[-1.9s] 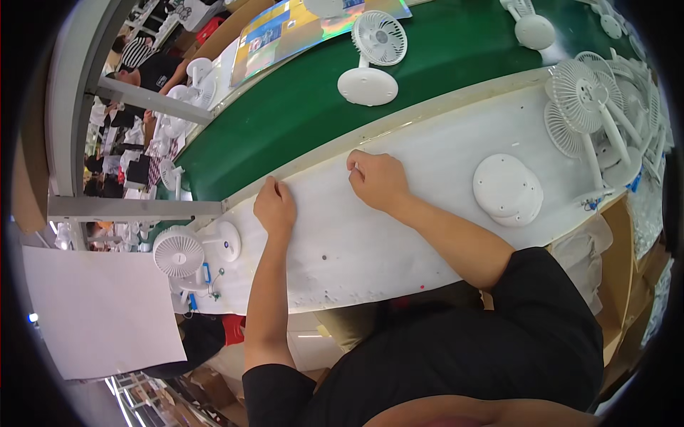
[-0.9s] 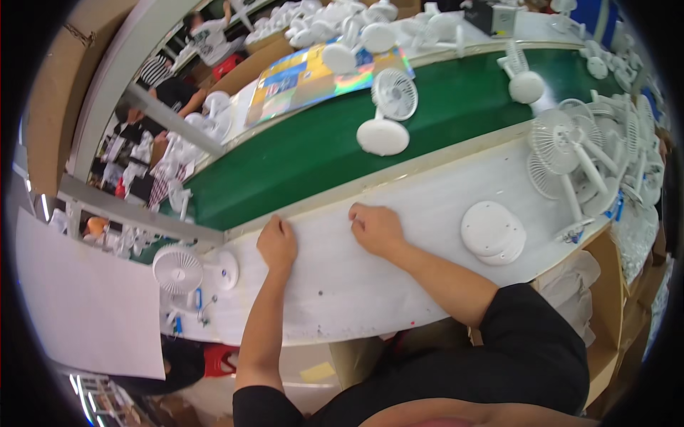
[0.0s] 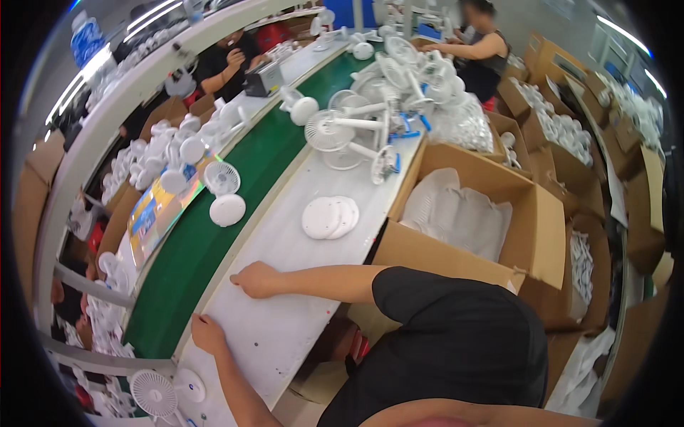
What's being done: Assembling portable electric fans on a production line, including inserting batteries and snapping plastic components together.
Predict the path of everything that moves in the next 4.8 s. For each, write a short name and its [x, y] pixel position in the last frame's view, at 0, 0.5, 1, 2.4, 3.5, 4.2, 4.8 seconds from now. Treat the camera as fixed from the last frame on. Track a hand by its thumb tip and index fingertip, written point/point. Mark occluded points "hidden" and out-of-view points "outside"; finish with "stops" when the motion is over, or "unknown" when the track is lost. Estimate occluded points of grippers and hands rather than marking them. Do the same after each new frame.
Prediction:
stack of white round covers: hidden hidden hidden hidden [412, 238] [400, 251] [426, 257]
left hand: [205, 317]/[206, 321] [206, 307]/[206, 309] [135, 365]/[119, 364] unknown
right hand: [250, 284]/[250, 282] [280, 287]/[279, 283] [302, 273]/[296, 269] [653, 223]/[631, 188] [450, 230]/[450, 224] [387, 240]/[395, 238] [421, 272]/[420, 263]

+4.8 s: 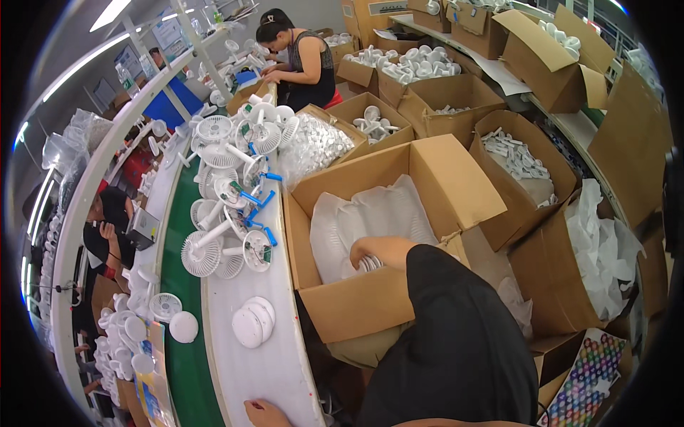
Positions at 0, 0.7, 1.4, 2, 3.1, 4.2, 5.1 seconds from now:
stack of white round covers: [369, 263] [348, 292] [327, 240] [239, 319] [229, 360] stops
white foam packing sheet: [369, 219] [369, 219] [369, 219] [369, 219] [371, 258] [336, 249] [589, 248]
left hand: [256, 401]/[260, 405] [252, 419]/[255, 422] [261, 415]/[265, 418] [273, 407]/[276, 409] [232, 400]/[225, 393] [233, 383]/[230, 378] [215, 388]/[211, 384]
right hand: [376, 277]/[371, 269] [354, 300]/[346, 296] [342, 237]/[330, 218] [259, 329]/[236, 332] [404, 249]/[408, 235] [339, 227]/[334, 227] [598, 264]/[602, 265]

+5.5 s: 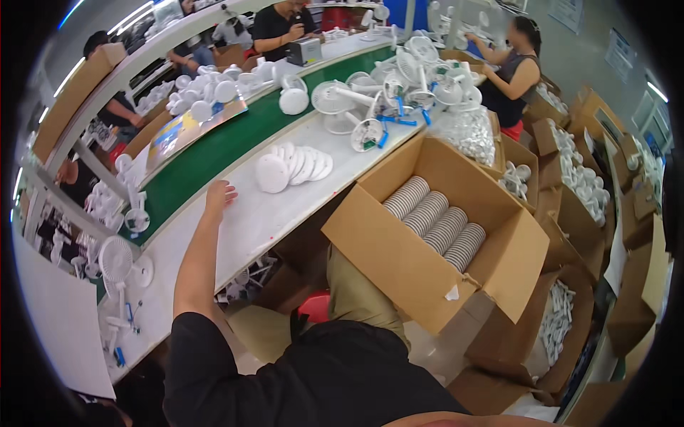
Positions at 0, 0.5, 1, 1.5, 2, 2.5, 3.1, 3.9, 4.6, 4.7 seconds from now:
stack of white round covers: hidden hidden hidden [449, 223] [449, 223] [448, 221] [468, 227] [462, 223] [464, 229] [464, 229]
left hand: [226, 182]/[230, 183] [237, 177]/[241, 177] [252, 179]/[250, 181] [247, 163]/[245, 168] [240, 162]/[238, 159] [239, 168]/[237, 166] unknown
right hand: [554, 346]/[560, 346] [555, 304]/[564, 310] [525, 221]/[533, 221] [452, 201]/[457, 201] [440, 228]/[459, 232] [435, 229]/[449, 222] [462, 226]/[466, 220] [463, 236]/[464, 232] [471, 244]/[472, 233] [470, 246]/[472, 236]

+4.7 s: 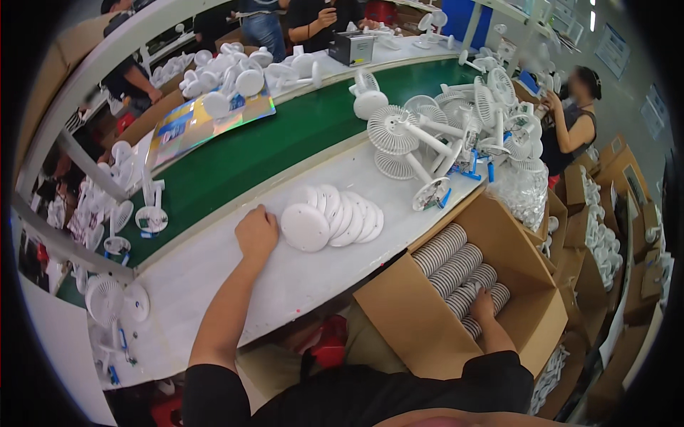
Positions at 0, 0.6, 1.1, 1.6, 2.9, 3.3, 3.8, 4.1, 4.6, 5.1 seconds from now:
white desk fan: [151, 211] [151, 211] [151, 211] [151, 211] [190, 263] [305, 275] [343, 263] [337, 264] [341, 257] [318, 229]
blue cylindrical battery: hidden [151, 237] [151, 237] [151, 237] [236, 272] [341, 296] [356, 288] [365, 283] [381, 272] [365, 258]
stack of white round covers: [476, 288] [497, 291] [433, 220] [294, 246] [399, 178] stops
left hand: [267, 217]/[262, 221] [279, 210]/[275, 213] [264, 217]/[269, 219] [313, 246]/[295, 224] [170, 261]/[171, 254] [288, 285]/[274, 274] [331, 270]/[321, 263] [326, 265]/[313, 259] [317, 258]/[317, 253] [297, 249]/[292, 239]
right hand: [477, 305]/[481, 294] [505, 285]/[506, 279] [457, 236]/[457, 214] [333, 250]/[310, 241] [325, 303]/[316, 308] [332, 279]/[313, 243] [366, 248]/[349, 216] [340, 250]/[329, 246] [330, 231]/[318, 225] [378, 255]/[362, 239]

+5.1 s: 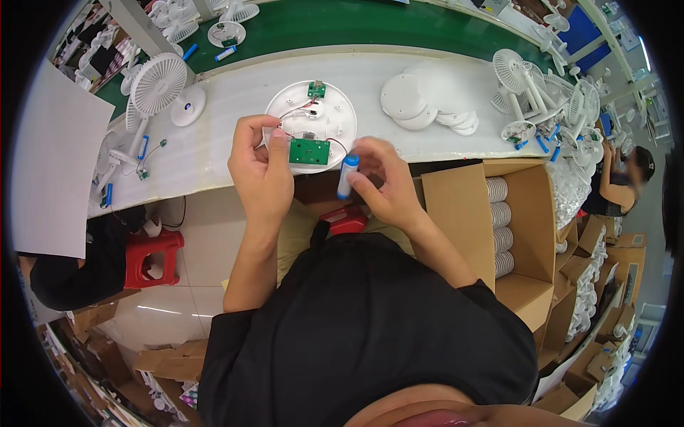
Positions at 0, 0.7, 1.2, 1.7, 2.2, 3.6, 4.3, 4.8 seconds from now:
white desk fan: [311, 124] [329, 127] [302, 120] [290, 128] [290, 137] [320, 184] [319, 196] [322, 178]
blue cylindrical battery: [347, 176] [336, 130] [303, 122] [289, 129] [290, 138] hidden hidden hidden
white round base cover: [403, 96] [403, 96] [403, 96] [391, 102] [394, 119] [328, 199] [328, 224] [317, 223]
left hand: [282, 135]/[280, 123] [304, 142]/[302, 130] [281, 139]/[271, 132] [260, 142]/[257, 136] [262, 158]/[239, 124] [302, 233]/[275, 181] [303, 248]/[292, 208] [258, 206]/[295, 196]
right hand: [360, 179]/[352, 156] [358, 154]/[356, 129] [330, 129]/[324, 117] [385, 93]/[380, 79] [409, 116]/[407, 93] [355, 203]/[360, 160] [339, 239]/[330, 191] [334, 243]/[324, 209]

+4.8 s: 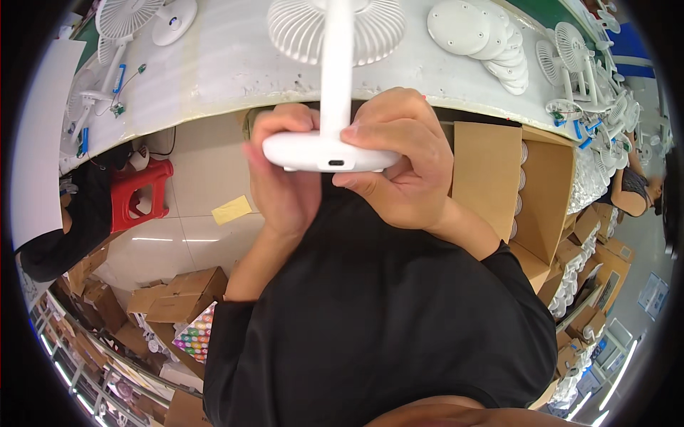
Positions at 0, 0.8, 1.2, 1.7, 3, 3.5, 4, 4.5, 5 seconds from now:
white desk fan: [335, 107] [350, 107] [356, 114] [356, 116] [344, 41] outside outside stops
white desk fan: outside outside outside outside outside outside outside outside [313, 52]
white round base cover: [330, 160] [282, 140] [307, 174] [290, 169] [322, 89] outside outside stops
left hand: [258, 131]/[298, 121] [256, 108]/[296, 114] [248, 98]/[290, 121] [220, 79]/[272, 97] [278, 51]/[294, 46] [313, 73]/[318, 71] outside outside [304, 20]/[312, 24]
right hand: [336, 174]/[330, 139] [309, 172]/[283, 97] [311, 175]/[283, 99] [302, 183]/[286, 87] [339, 105]/[332, 72] outside [350, 108]/[342, 109] [470, 182]/[461, 155] [360, 72]/[356, 46]

